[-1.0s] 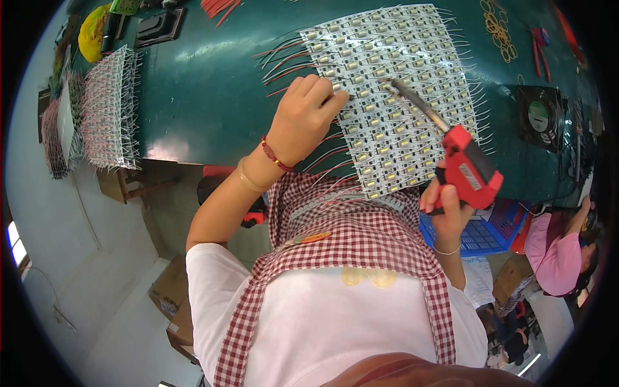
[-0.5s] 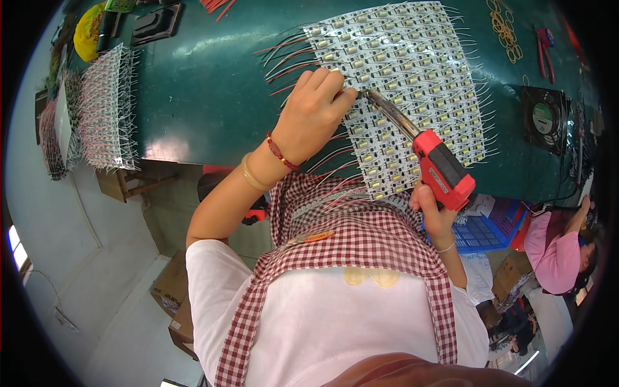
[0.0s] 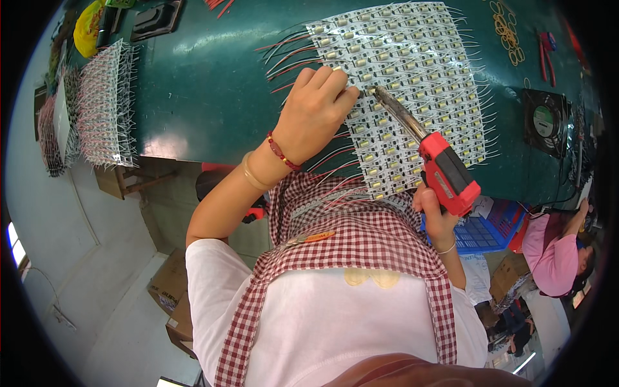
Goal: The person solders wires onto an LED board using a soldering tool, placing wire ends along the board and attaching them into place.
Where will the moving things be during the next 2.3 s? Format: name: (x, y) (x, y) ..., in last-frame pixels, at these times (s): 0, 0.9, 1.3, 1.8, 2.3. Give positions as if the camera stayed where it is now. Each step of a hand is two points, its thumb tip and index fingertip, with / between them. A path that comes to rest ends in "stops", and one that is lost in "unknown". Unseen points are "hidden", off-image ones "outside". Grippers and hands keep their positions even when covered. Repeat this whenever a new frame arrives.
red and black soldering gun: (440, 164) (434, 183) (440, 185) (435, 195) (434, 197)
left hand: (342, 99)/(354, 92) (348, 114)/(360, 107) (349, 112)/(359, 106) (347, 128)/(364, 120) (349, 126)/(364, 119)
right hand: (422, 191)/(423, 169) (414, 206)/(415, 191) (417, 209)/(417, 191) (414, 216)/(414, 204) (410, 218)/(411, 208)

